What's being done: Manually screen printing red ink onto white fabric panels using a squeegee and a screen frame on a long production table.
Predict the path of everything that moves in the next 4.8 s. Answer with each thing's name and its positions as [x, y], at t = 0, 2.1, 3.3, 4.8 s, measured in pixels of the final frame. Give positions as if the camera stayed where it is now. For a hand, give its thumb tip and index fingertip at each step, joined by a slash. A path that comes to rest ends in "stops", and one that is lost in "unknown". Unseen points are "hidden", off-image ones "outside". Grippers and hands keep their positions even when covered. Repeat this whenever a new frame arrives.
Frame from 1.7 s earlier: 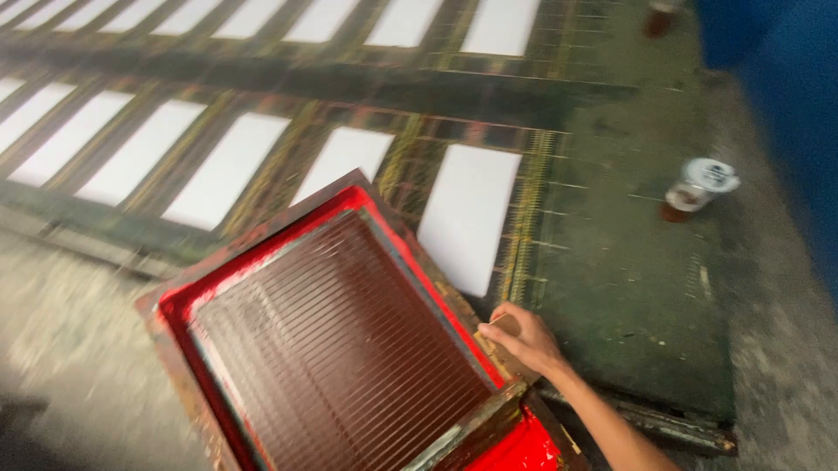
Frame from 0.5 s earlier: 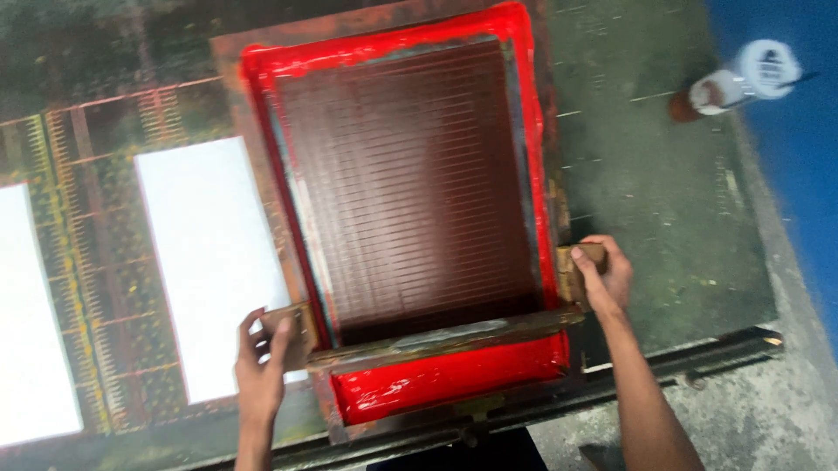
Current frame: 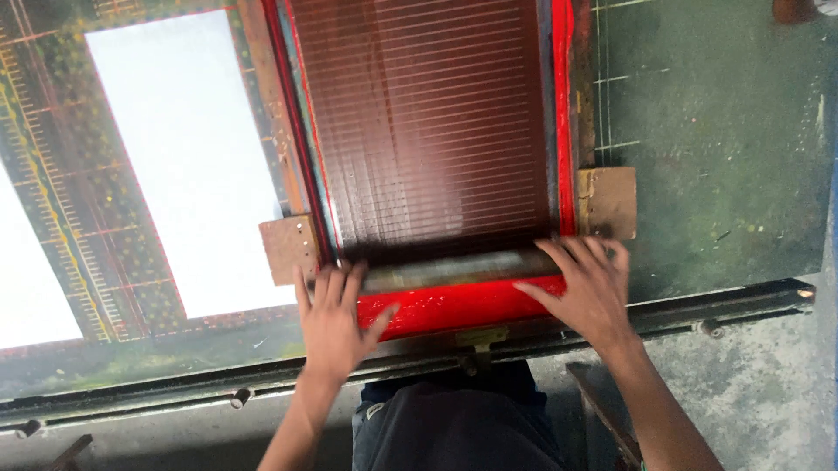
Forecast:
wooden screen printing frame with red ink: [429, 131] [462, 131] [347, 171] [343, 188]
long wooden squeegee: [452, 271] [466, 241] [363, 287] [354, 183]
left hand: [387, 308]/[366, 270] [307, 209]/[304, 210] [206, 269]/[197, 252] [285, 213]/[264, 200]
right hand: [529, 278]/[543, 249] [598, 163]/[602, 162] [515, 210]/[521, 200] [446, 177]/[457, 159]

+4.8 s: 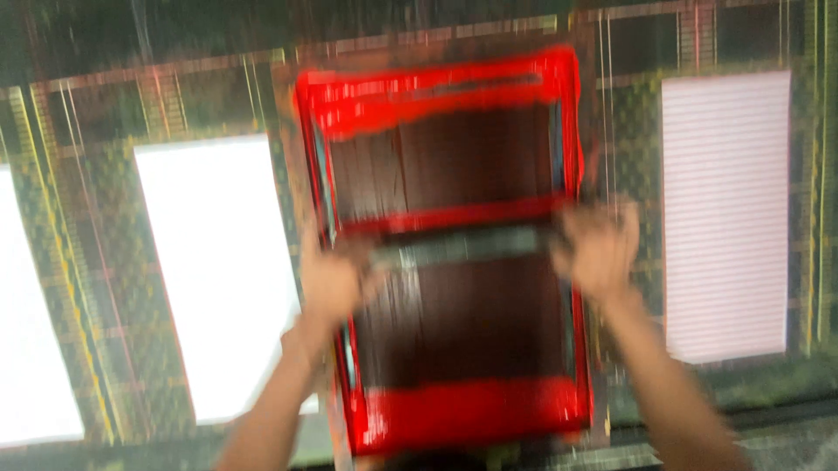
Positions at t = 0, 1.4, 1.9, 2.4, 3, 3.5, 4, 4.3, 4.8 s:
wooden screen printing frame with red ink: [452, 249] [427, 241] [270, 265] [247, 289] [247, 289] [247, 289] [318, 267] [286, 261] [138, 274]
long wooden squeegee: [461, 243] [452, 319] [356, 342] [377, 367] [351, 155] [402, 374] [431, 311] [407, 312] [330, 330]
left hand: [394, 273]/[369, 258] [296, 300]/[278, 284] [217, 316]/[206, 304] [310, 388]/[300, 359] [278, 181]/[267, 164] [331, 393]/[320, 369] [282, 291]/[262, 271] [229, 303]/[222, 284] [154, 316]/[153, 295]
right hand: [551, 240]/[562, 222] [576, 249]/[584, 247] [475, 274]/[495, 267] [462, 364]/[454, 336] [447, 169]/[452, 152] [481, 362]/[482, 341] [538, 240]/[560, 231] [536, 240]/[546, 242] [464, 257]/[478, 257]

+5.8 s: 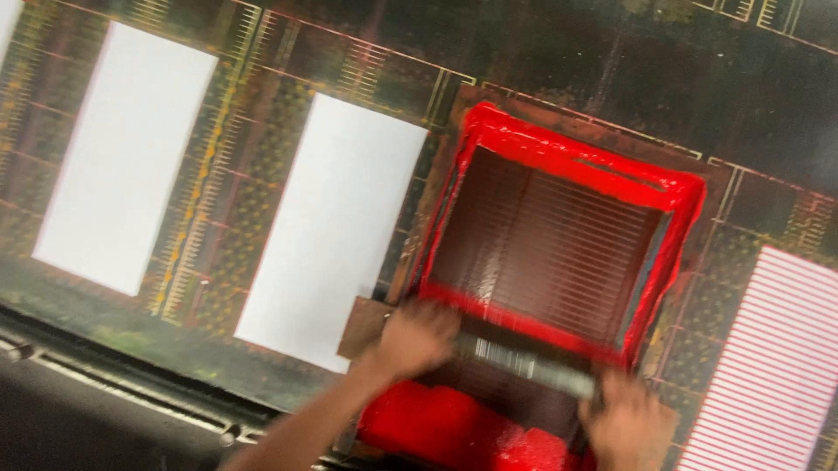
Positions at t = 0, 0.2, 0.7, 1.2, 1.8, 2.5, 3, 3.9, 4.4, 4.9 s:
wooden screen printing frame with red ink: [537, 288] [537, 288] [537, 288] [515, 289] [411, 239] [523, 260] [521, 278] [510, 261] stops
long wooden squeegee: [521, 362] [585, 205] [493, 431] [500, 376] [383, 348] [496, 355] [521, 369] [473, 415] [582, 107] [466, 421]
left hand: [456, 347]/[457, 318] [518, 206]/[498, 178] [431, 424]/[433, 392] [391, 299]/[372, 263] [256, 259]/[251, 228] [398, 286]/[373, 253] [422, 292]/[402, 265] [422, 406]/[417, 382] [536, 103]/[525, 83] [415, 407]/[414, 383]
right hand: [586, 394]/[603, 367] [619, 241]/[655, 232] [539, 451]/[562, 433] [633, 352]/[634, 357] [539, 342]/[543, 339] [649, 367]/[645, 359] [651, 359]/[658, 358] [536, 452]/[540, 433] [606, 137]/[650, 131] [531, 446]/[539, 428]

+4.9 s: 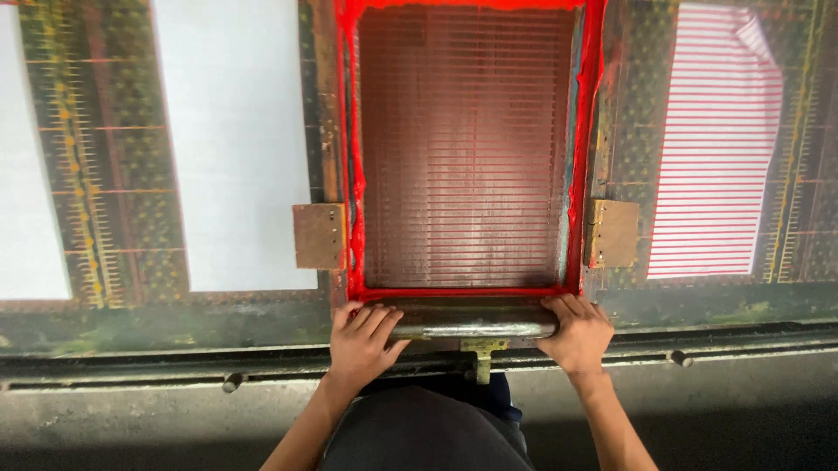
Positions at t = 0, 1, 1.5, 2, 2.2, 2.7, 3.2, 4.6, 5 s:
wooden screen printing frame with red ink: [469, 144] [405, 146] [453, 182] [457, 158] [457, 158] [457, 158] [457, 158] [468, 153] [456, 143]
long wooden squeegee: [469, 324] [435, 294] [477, 291] [461, 322] [457, 351] outside [458, 314] [470, 262] [460, 253]
left hand: [413, 330]/[402, 309] [236, 248]/[215, 229] [337, 239]/[287, 215] [404, 331]/[393, 306] [403, 358]/[395, 336] outside [405, 317]/[397, 301] [312, 209]/[288, 198] [393, 275]/[375, 241]
right hand: [539, 323]/[541, 304] [609, 230]/[600, 224] [628, 216]/[624, 220] [517, 343]/[528, 322] [528, 357]/[527, 337] outside [519, 309]/[527, 294] [614, 208]/[622, 201] [519, 273]/[533, 244]

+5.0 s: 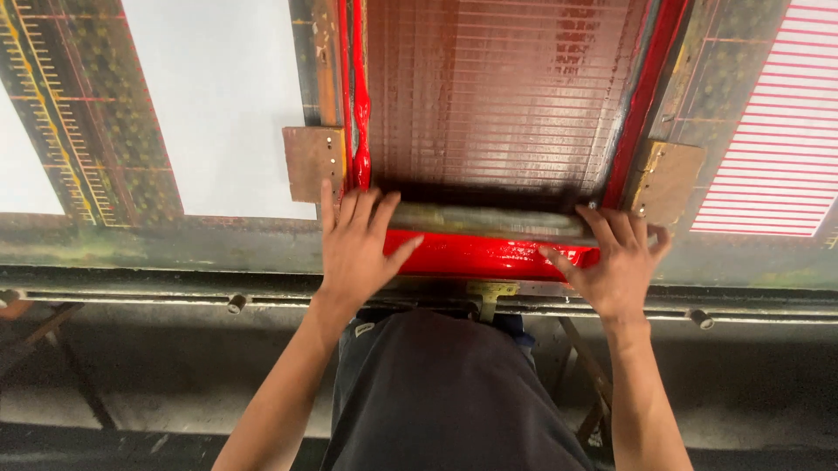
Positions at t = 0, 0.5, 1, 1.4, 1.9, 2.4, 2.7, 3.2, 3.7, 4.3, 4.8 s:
wooden screen printing frame with red ink: [495, 92] [495, 92] [495, 92] [495, 92] [502, 89] [448, 78] [480, 76] [483, 86] [495, 107] [515, 104] [492, 99]
long wooden squeegee: [495, 224] [496, 234] outside [490, 279] [535, 228] [509, 223] [523, 206] [508, 211] [505, 230] [528, 211] [528, 189]
left hand: [415, 244]/[396, 204] [402, 231]/[400, 200] outside [412, 281]/[402, 261] [336, 167]/[304, 120] [315, 148]/[298, 126] [347, 137]/[322, 113] [385, 176]/[325, 139] [353, 185]/[307, 145] [367, 172]/[329, 127] [383, 153]/[339, 108]
right hand: [561, 250]/[584, 218] [591, 223]/[596, 207] outside [582, 277]/[591, 255] [722, 137]/[724, 138] [714, 154]/[717, 146] [716, 139]/[730, 133] [662, 150]/[706, 133] [698, 159]/[678, 154] [740, 158]/[714, 158] [691, 124]/[684, 126]

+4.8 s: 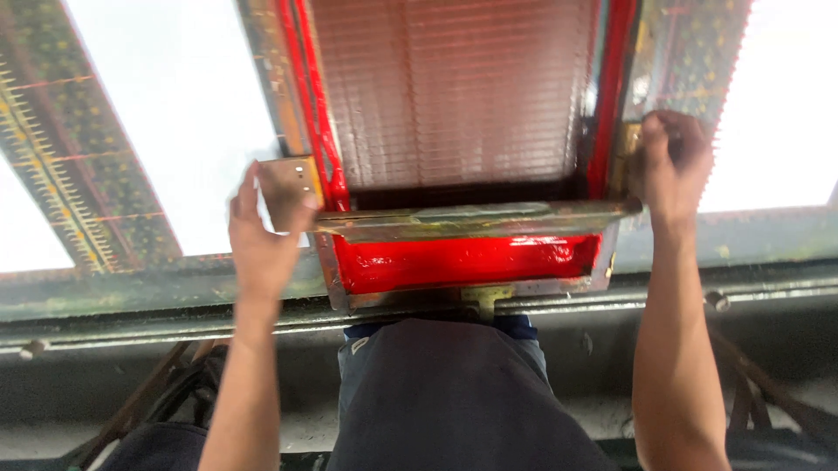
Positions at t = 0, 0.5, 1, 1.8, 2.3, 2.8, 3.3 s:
long wooden squeegee: [474, 218] [452, 303] outside outside [406, 106] outside [453, 280]
left hand: [310, 203]/[253, 162] [361, 323]/[361, 304] outside outside [360, 205]/[337, 183] outside [369, 288]/[362, 274]
right hand: [649, 122]/[649, 120] [554, 301]/[547, 275] outside outside outside unknown

